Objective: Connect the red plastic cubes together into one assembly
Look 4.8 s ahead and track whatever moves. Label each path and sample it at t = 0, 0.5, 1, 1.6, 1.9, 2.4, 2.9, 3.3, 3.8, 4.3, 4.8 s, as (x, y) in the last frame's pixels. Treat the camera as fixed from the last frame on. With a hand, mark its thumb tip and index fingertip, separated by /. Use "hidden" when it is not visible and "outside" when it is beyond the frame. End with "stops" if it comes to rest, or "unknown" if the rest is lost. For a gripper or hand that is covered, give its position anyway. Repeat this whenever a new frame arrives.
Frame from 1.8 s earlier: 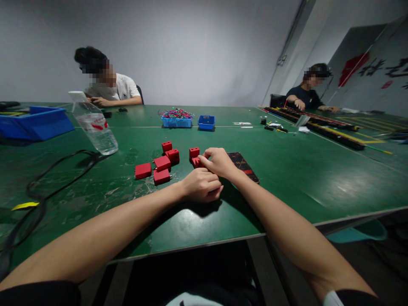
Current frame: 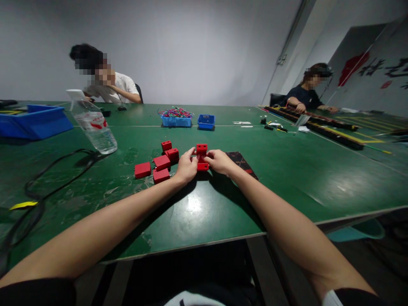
red plastic cube: (203, 167) (204, 166) (203, 166) (202, 166) (202, 166) (203, 165) (202, 154) (199, 157) (199, 154) (202, 156) (202, 156)
red plastic cube: (201, 150) (202, 148) (202, 148) (201, 148) (201, 148) (203, 148) (210, 142) (207, 144) (206, 152) (207, 153) (214, 151)
left hand: (199, 155)/(199, 147) (201, 154)/(205, 155) (198, 154)/(203, 158) (197, 154)/(202, 159) (197, 153)/(202, 159) (200, 152)/(204, 156) (209, 160)/(202, 153) (206, 163)/(197, 152) (209, 159)/(199, 146) (213, 162)/(203, 147) (206, 163)/(204, 145)
right hand: (203, 158)/(203, 162) (203, 153)/(203, 158) (203, 153)/(203, 158) (202, 155)/(202, 157) (202, 157)/(201, 157) (203, 157)/(202, 157) (204, 150)/(206, 151) (201, 149)/(201, 148) (209, 142)/(206, 149) (209, 140)/(205, 152) (225, 133)/(214, 143)

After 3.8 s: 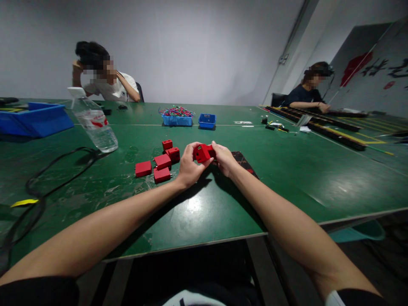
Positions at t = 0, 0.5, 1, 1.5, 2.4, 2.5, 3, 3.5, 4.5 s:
red plastic cube: (201, 154) (204, 156) (204, 155) (201, 155) (205, 161) (204, 166) (205, 153) (202, 157) (201, 162)
red plastic cube: (210, 151) (210, 152) (217, 150) (214, 150) (192, 149) (193, 151) (196, 149) (210, 153) (205, 146)
left hand: (211, 159)/(201, 145) (216, 162)/(206, 147) (208, 163)/(207, 144) (205, 162)/(198, 147) (195, 157)/(191, 144) (194, 158)/(192, 145) (198, 156)/(197, 143) (193, 146)/(198, 152) (196, 148)/(199, 151)
right hand: (212, 142)/(208, 148) (211, 140)/(207, 151) (228, 133)/(216, 142) (226, 132)/(216, 141) (204, 146)/(200, 153) (202, 148)/(197, 156) (204, 144)/(205, 146) (196, 162)/(200, 143) (203, 149)/(204, 140)

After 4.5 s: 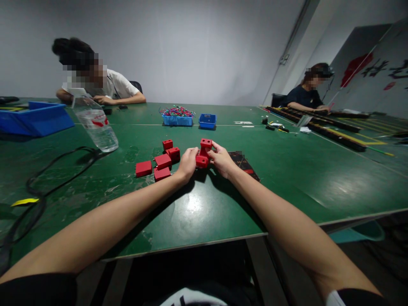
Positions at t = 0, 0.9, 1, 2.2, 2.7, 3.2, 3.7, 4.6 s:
left hand: (197, 148)/(200, 151) (202, 152)/(209, 155) (202, 152)/(208, 155) (200, 153)/(205, 152) (201, 153)/(205, 152) (201, 153)/(205, 151) (201, 152)/(205, 151) (204, 153)/(202, 147)
right hand: (204, 149)/(205, 140) (204, 154)/(204, 140) (204, 154)/(204, 140) (205, 155)/(202, 144) (203, 154)/(202, 145) (204, 154)/(201, 145) (204, 153)/(202, 145) (203, 158)/(198, 145)

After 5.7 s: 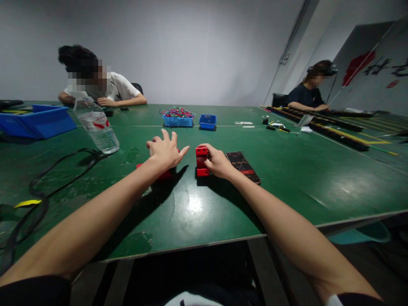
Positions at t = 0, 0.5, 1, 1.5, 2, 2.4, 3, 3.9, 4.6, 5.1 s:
red plastic cube: hidden hidden hidden (189, 161) (198, 165) (200, 164) (205, 159) (211, 153) (209, 147) (211, 147)
left hand: (189, 146)/(174, 133) (180, 172)/(164, 163) (179, 171)/(169, 164) (190, 167)/(184, 162) (193, 167)/(195, 160) (195, 153)/(197, 152) (211, 166)/(202, 150) stops
right hand: (202, 160)/(197, 150) (201, 160)/(198, 150) (201, 160)/(198, 150) (198, 163)/(199, 155) (198, 164)/(198, 159) (199, 162)/(201, 158) (203, 159)/(204, 156) (208, 156)/(210, 142) (211, 144)/(212, 142) (210, 149)/(212, 147)

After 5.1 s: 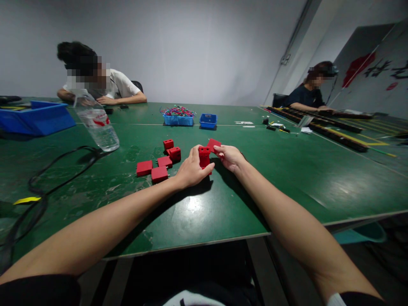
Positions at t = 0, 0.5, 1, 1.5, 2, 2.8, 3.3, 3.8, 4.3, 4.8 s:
red plastic cube: (214, 146) (219, 148) (218, 149) (216, 148) (217, 150) (217, 154) (217, 154) (217, 155) (216, 156) (220, 154)
right hand: (213, 148)/(215, 145) (223, 142)/(219, 143) (217, 142)/(217, 145) (210, 151)/(213, 145) (218, 139)/(217, 144) (218, 148)/(220, 145) (220, 145)/(219, 144) (225, 139)/(220, 142) (230, 135)/(218, 140) (228, 134)/(217, 140)

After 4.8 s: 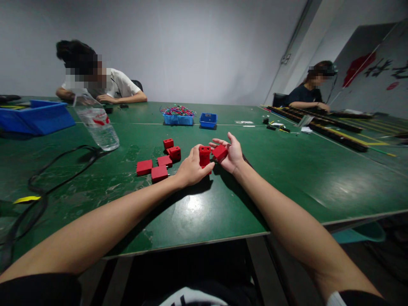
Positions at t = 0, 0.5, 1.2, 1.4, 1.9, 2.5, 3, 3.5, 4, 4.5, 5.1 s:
red plastic cube: (205, 153) (205, 153) (203, 152) (199, 151) stops
red plastic cube: (220, 153) (219, 146) (215, 146) (212, 148) (208, 149) (209, 149) (206, 152) (205, 155) stops
left hand: (213, 164)/(204, 147) (213, 163)/(204, 147) (212, 162)/(202, 146) (207, 157)/(199, 148) (196, 154)/(194, 147) (199, 153)/(193, 148) (199, 154)/(194, 147) (200, 155)/(195, 144) (201, 156)/(196, 144) (200, 155)/(199, 146) (199, 154)/(199, 146)
right hand: (228, 133)/(217, 139) (217, 145)/(220, 141) (212, 137)/(211, 138) (214, 138)/(208, 140) (207, 144)/(205, 141) (208, 139)/(207, 143) (203, 142)/(206, 146) (201, 146)/(203, 145) stops

